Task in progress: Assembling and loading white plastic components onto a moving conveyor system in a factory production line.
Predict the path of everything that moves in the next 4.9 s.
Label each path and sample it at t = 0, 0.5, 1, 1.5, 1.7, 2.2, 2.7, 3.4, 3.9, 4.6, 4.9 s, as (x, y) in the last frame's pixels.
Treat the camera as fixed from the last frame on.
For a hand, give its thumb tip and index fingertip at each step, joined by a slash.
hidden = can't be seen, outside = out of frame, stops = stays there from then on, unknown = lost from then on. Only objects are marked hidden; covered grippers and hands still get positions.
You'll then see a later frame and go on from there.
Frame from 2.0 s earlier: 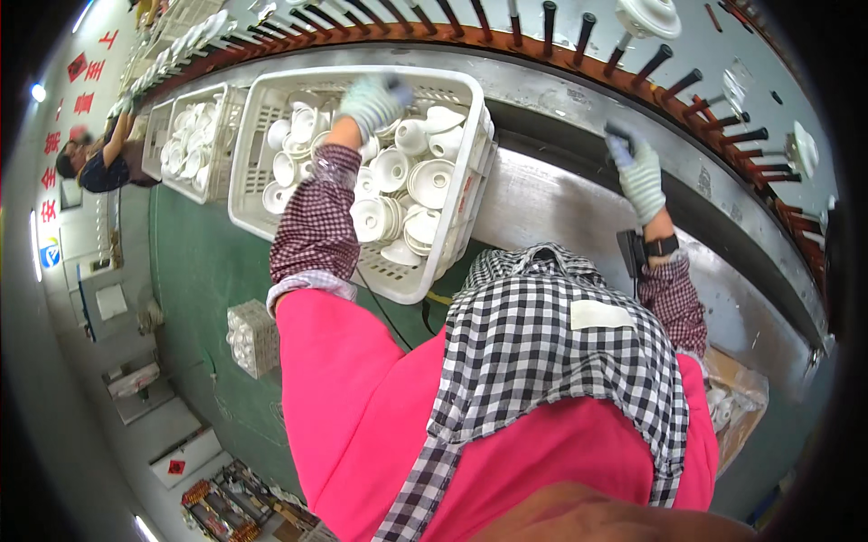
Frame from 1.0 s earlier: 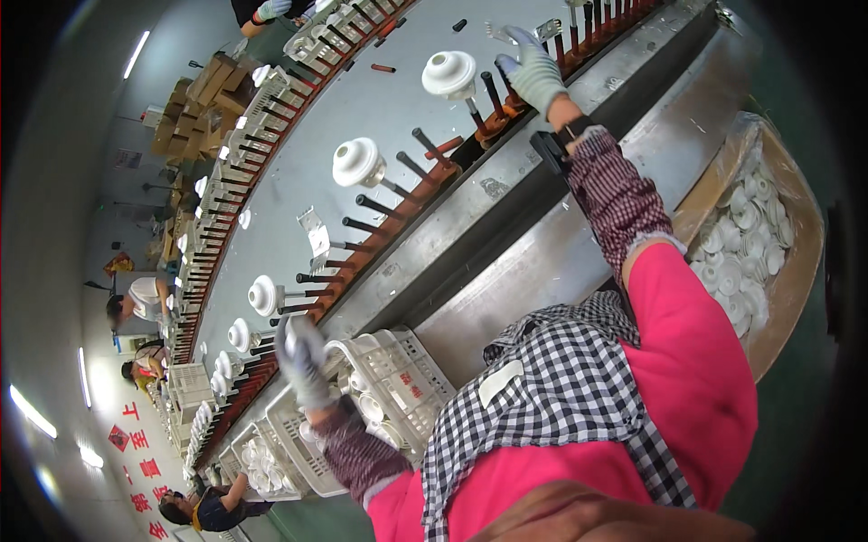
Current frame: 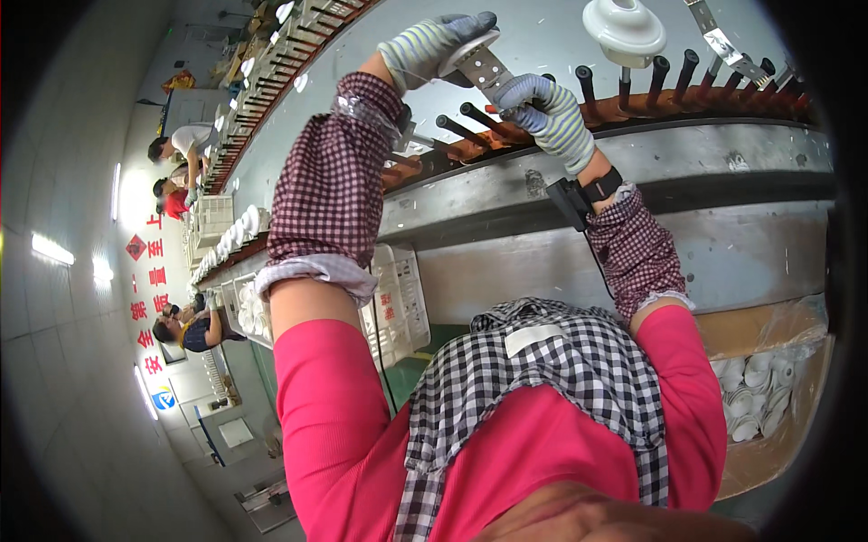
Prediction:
white round plastic cap: (468, 51) (400, 125) (220, 208) (220, 208) (220, 208) (220, 208) (220, 208) hidden hidden hidden hidden
white round plastic cap: hidden hidden hidden hidden hidden (361, 258) (388, 156) outside outside (435, 42) (386, 40)
left hand: (495, 35)/(497, 38) (432, 93)/(417, 79) (300, 216)/(276, 194) (287, 303)/(284, 303) (269, 297)/(268, 296) (327, 248)/(378, 220) (341, 168)/(433, 115) outside outside (443, 17)/(436, 11) (416, 21)/(405, 14)
right hand: (504, 110)/(501, 104) (423, 135)/(420, 120) (405, 191)/(403, 165) (452, 229)/(449, 212) (422, 239)/(425, 220) (362, 245)/(359, 227) (619, 15)/outside (576, 17)/(576, 1) (528, 24)/(521, 15) (421, 63)/(421, 56) (436, 66)/(430, 54)

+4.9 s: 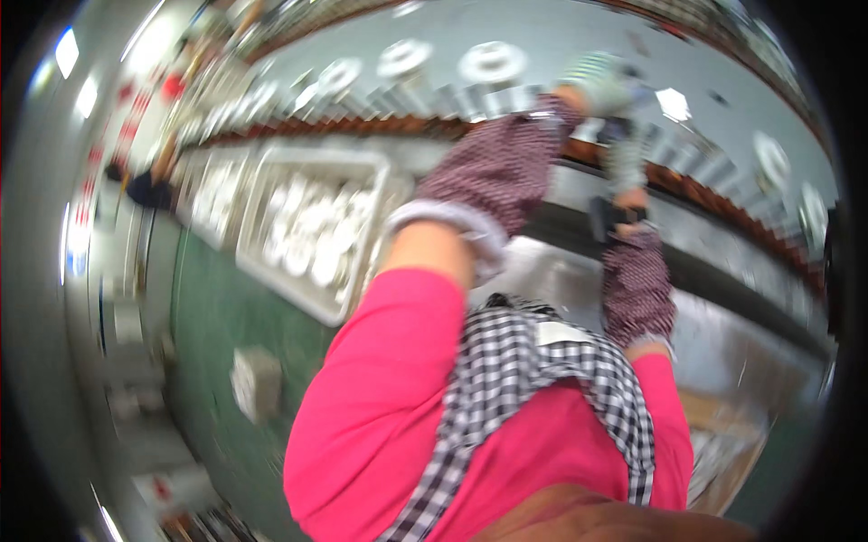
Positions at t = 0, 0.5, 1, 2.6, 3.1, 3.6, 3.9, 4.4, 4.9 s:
white round plastic cap: (613, 87) (555, 34) (555, 34) hidden hidden hidden hidden hidden hidden
white round plastic cap: hidden hidden (344, 166) (733, 30) (704, 22) outside stops
left hand: (647, 98)/(633, 79) (360, 152)/(353, 144) (335, 164)/(329, 164) (706, 35)/(692, 31) (674, 30)/(655, 23) (602, 36)/(570, 3) (347, 140)/(333, 142) (361, 124)/(355, 118) (697, 102)/(692, 94)
right hand: (605, 123)/(606, 109) (651, 236)/(654, 228) (607, 210)/(608, 203) (710, 75)/(702, 67) (646, 43)/(638, 38) (650, 92)/(650, 73) (708, 222)/(708, 216) (661, 184)/(661, 171) (693, 147)/(693, 126)

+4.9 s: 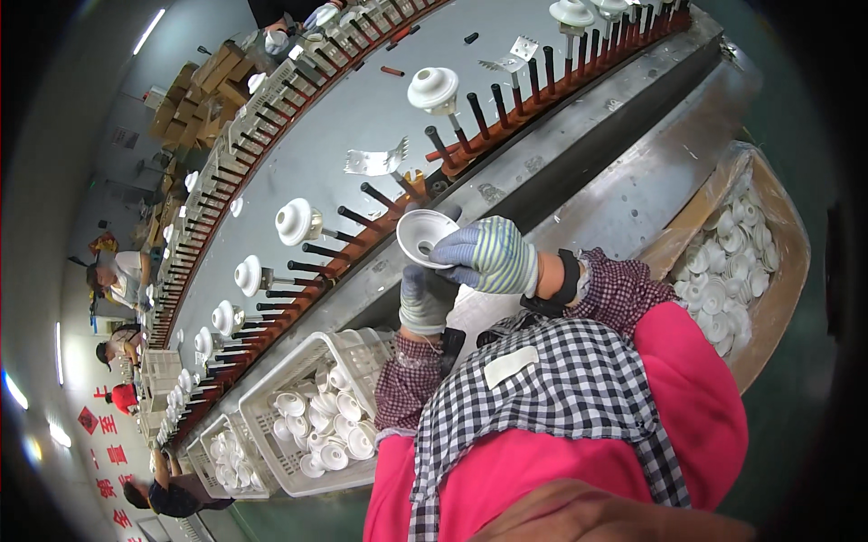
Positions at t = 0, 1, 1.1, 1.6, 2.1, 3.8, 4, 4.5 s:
white round plastic cap: (427, 238) (373, 106) (367, 116) (359, 173) (297, 233) hidden hidden hidden
white round plastic cap: hidden hidden hidden hidden hidden (512, 217) (515, 173) outside
left hand: (402, 269)/(423, 210) (379, 101)/(381, 95) (372, 118)/(378, 110) (360, 152)/(352, 149) (326, 281)/(292, 269) (463, 226)/(500, 214) (479, 180)/(503, 172) outside
right hand: (448, 275)/(435, 257) (419, 144)/(411, 143) (406, 149)/(400, 149) (358, 195)/(355, 189) (447, 230)/(435, 213) (494, 215)/(483, 207) (525, 149)/(516, 143) outside

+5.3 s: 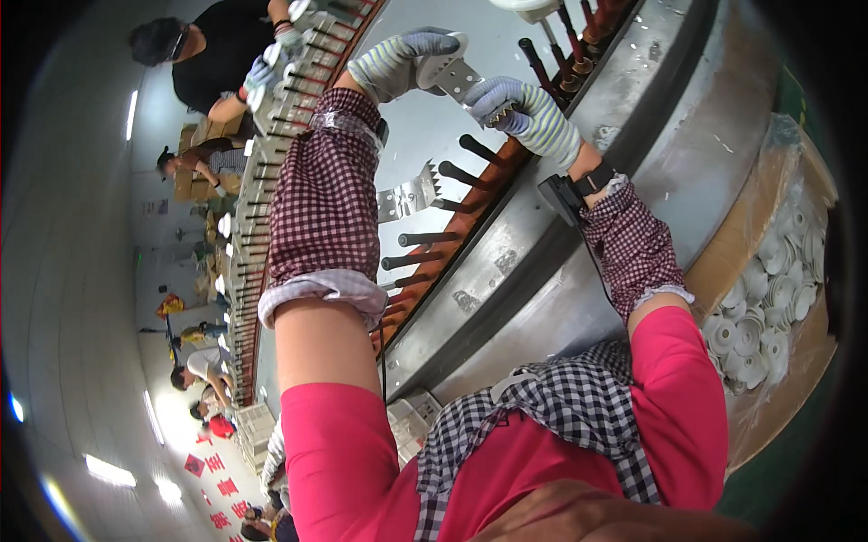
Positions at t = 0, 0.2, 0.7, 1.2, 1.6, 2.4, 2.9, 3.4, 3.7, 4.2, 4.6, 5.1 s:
white round plastic cap: (441, 61) (423, 87) (422, 179) (342, 308) (336, 361) (336, 361) (336, 361) (336, 361) hidden hidden hidden hidden
white round plastic cap: hidden hidden hidden hidden hidden (378, 418) (516, 381) (518, 241) (460, 5) (453, 15) (425, 72) (382, 164)
left hand: (445, 38)/(457, 41) (430, 58)/(443, 59) (436, 169)/(414, 151) (412, 318)/(375, 286) (384, 445)/(373, 442) (379, 421)/(372, 413) (480, 381)/(525, 331) (504, 263)/(487, 172) (487, 15)/outside (463, 11)/(463, 11) (412, 51)/(410, 55) (419, 136)/(394, 127)
right hand: (492, 123)/(478, 113) (464, 141)/(459, 135) (427, 203)/(426, 192) (458, 223)/(448, 202) (579, 257)/(580, 250) (534, 317)/(532, 306) (511, 361)/(499, 350) (571, 45)/(562, 11) (536, 43)/(525, 20) (512, 71)/(503, 65) (459, 117)/(456, 115) (434, 163)/(432, 153)

